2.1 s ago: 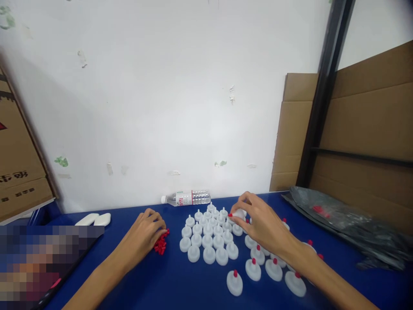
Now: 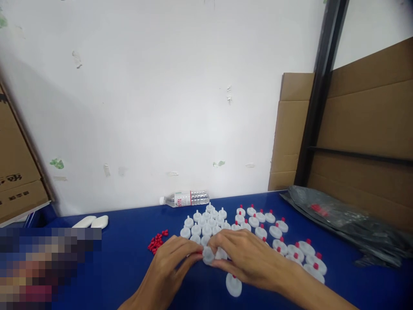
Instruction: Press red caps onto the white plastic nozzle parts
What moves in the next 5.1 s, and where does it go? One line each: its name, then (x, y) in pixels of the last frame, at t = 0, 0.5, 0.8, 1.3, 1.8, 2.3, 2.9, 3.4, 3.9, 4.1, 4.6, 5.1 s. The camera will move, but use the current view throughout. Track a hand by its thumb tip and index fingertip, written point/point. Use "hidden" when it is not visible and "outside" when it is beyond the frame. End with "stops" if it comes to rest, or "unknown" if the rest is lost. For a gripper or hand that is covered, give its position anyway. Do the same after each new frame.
white plastic nozzle part: (209, 254) (207, 256) (207, 257) (207, 258) (209, 264) (210, 267) (230, 209) hidden hidden hidden hidden hidden
small red cap: hidden hidden hidden (199, 255) hidden hidden (226, 202) hidden hidden hidden hidden hidden
small red cap: hidden hidden hidden hidden hidden hidden hidden hidden hidden (165, 230) (169, 228) (178, 229)
left hand: (199, 254)/(203, 253) (198, 255)/(204, 256) (198, 257)/(205, 257) (199, 259)/(200, 266) (199, 263)/(201, 278) (201, 263)/(200, 280) (166, 225)/(168, 230) (165, 230)/(166, 236) (166, 229)/(168, 235) (166, 227)/(169, 232) (170, 227)/(175, 228) (176, 228)/(177, 231)
right hand: (212, 266)/(211, 254) (209, 274)/(213, 268) (210, 271)/(213, 270) (207, 278)/(212, 272) (205, 287)/(210, 281) (208, 282)/(209, 281) (228, 217)/(221, 208) (227, 223)/(223, 216) (228, 223)/(223, 214) (228, 222)/(222, 215) (229, 216)/(227, 223) (218, 213)/(217, 218)

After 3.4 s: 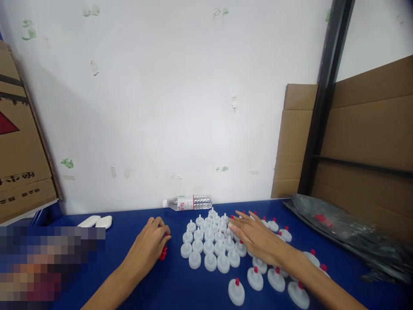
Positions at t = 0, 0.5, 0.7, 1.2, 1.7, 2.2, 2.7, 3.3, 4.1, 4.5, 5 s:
white plastic nozzle part: hidden hidden hidden hidden hidden (221, 219) (204, 246) (203, 245) (234, 215) hidden hidden
small red cap: hidden hidden (169, 232) (174, 230) (182, 232) (184, 230) (197, 243) (214, 226) (229, 211) hidden hidden
left hand: (169, 233)/(170, 238) (170, 232)/(171, 238) (170, 229)/(173, 234) (175, 230)/(179, 231) (180, 231)/(181, 234) (186, 229)/(189, 227) (200, 243)/(203, 245) (193, 242)/(196, 253) (165, 219)/(167, 227) (169, 229)/(169, 232) (168, 232)/(169, 238)
right hand: (232, 229)/(227, 222) (232, 229)/(227, 220) (232, 227)/(226, 221) (233, 222)/(231, 229) (223, 218)/(221, 224) (218, 222)/(215, 218) (208, 252)/(207, 256) (207, 249)/(204, 256) (232, 211)/(229, 216) (228, 219)/(228, 231) (226, 229)/(229, 241)

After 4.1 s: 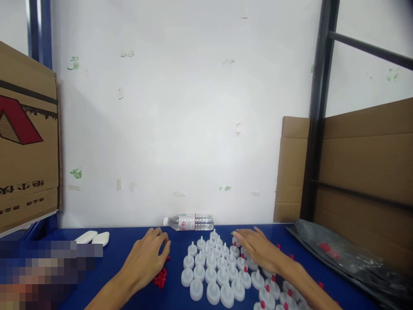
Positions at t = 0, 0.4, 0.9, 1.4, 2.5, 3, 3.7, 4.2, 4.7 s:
white plastic nozzle part: hidden hidden hidden (234, 246) (209, 277) (225, 246) (239, 245) hidden hidden
small red cap: hidden hidden hidden (183, 245) hidden (218, 240) (235, 239) hidden hidden
left hand: (167, 238)/(168, 247) (170, 250)/(169, 254) (167, 254)/(168, 261) (180, 245)/(185, 246) (200, 278)/(201, 298) (177, 242)/(175, 250) (167, 253)/(166, 260) (173, 245)/(172, 252) (176, 246)/(176, 249)
right hand: (236, 234)/(232, 239) (233, 242)/(232, 256) (231, 253)/(233, 268) (228, 248)/(225, 244) (215, 289)/(204, 283) (233, 252)/(217, 252) (229, 249)/(232, 266) (231, 246)/(232, 259) (233, 266)/(234, 269)

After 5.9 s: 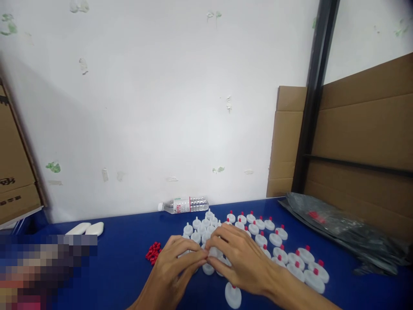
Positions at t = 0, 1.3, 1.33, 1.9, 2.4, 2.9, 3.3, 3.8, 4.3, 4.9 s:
white plastic nozzle part: (216, 254) (228, 231) (228, 231) hidden hidden hidden hidden hidden hidden hidden
white plastic nozzle part: hidden (233, 261) (233, 261) (233, 261) (233, 258) (212, 248) (211, 254) (210, 256) (223, 258) (235, 259)
small red cap: hidden hidden hidden hidden (168, 225) (198, 251) (201, 256) (206, 263) (220, 256) (233, 249)
left hand: (204, 258)/(213, 254) (158, 229)/(158, 235) (158, 230)/(157, 236) (160, 237)/(160, 240) (170, 224)/(172, 222) (196, 251)/(203, 251) (201, 258)/(206, 260) (208, 267)/(201, 237) (198, 271)/(199, 249) (154, 234)/(156, 236)
right hand: (210, 256)/(207, 251) (226, 225)/(227, 227) (226, 226)/(227, 228) (227, 240)/(226, 237) (234, 257)/(233, 254) (215, 247)/(209, 247) (209, 257)/(201, 258) (210, 258)/(204, 263) (210, 265)/(201, 269) (233, 253)/(238, 253)

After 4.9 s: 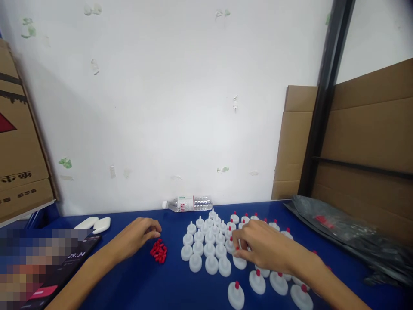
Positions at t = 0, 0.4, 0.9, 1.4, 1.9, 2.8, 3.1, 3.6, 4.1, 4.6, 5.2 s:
white plastic nozzle part: hidden hidden (227, 215) (215, 250) (211, 250) (213, 231) (225, 205) (228, 216) (223, 215) stops
small red cap: hidden hidden (174, 222) (201, 245) (200, 248) (208, 225) (221, 202) hidden hidden hidden hidden
white plastic nozzle part: hidden hidden hidden hidden hidden hidden hidden hidden hidden (219, 220) (201, 223)
small red cap: hidden hidden hidden hidden hidden hidden hidden hidden hidden (168, 243) (180, 223)
left hand: (159, 230)/(161, 233) (162, 235)/(161, 241) (173, 225)/(177, 221) (202, 246)/(207, 243) (202, 249)/(206, 248) (182, 227)/(184, 236) (163, 223)/(162, 233) (165, 236)/(161, 242) (167, 246)/(166, 249) (171, 240)/(168, 244) (179, 222)/(182, 223)
right hand: (237, 254)/(242, 254) (228, 228)/(225, 229) (224, 231)/(220, 216) (214, 263)/(208, 259) (227, 259)/(207, 262) (217, 238)/(208, 232) (220, 205)/(225, 211) (224, 219)/(227, 216) (220, 217)/(223, 215) (218, 219)/(215, 221) (202, 230)/(194, 224)

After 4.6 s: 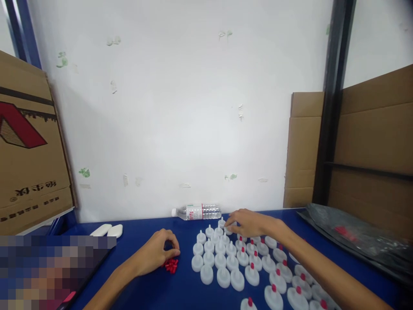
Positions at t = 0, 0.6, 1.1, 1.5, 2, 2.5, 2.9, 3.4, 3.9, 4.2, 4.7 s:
white plastic nozzle part: (228, 229) (211, 232) (203, 237) (201, 240) (217, 212) (231, 227) hidden hidden hidden hidden hidden
small red cap: (177, 252) (189, 231) (195, 236) (203, 223) (211, 209) hidden hidden hidden hidden hidden hidden
white plastic nozzle part: hidden hidden hidden hidden hidden hidden hidden hidden (216, 220) (204, 237) (200, 249)
small red cap: hidden hidden hidden hidden hidden hidden hidden hidden hidden (189, 233) (194, 243)
left hand: (181, 249)/(177, 253) (189, 231)/(192, 231) (196, 238)/(198, 238) (193, 242)/(196, 253) (176, 235)/(176, 241) (169, 249)/(165, 253) (171, 248)/(166, 254) (169, 247)/(165, 251) (173, 239)/(174, 242) (189, 229)/(190, 230) (200, 240)/(200, 249)
right hand: (228, 228)/(225, 230) (212, 239)/(204, 232) (211, 244)/(196, 232) (218, 244)/(195, 239) (221, 219)/(211, 211) (230, 226)/(227, 228) (223, 220)/(227, 227) (218, 225)/(217, 223) (215, 222)/(211, 220) (205, 241)/(200, 234) (218, 253)/(202, 255)

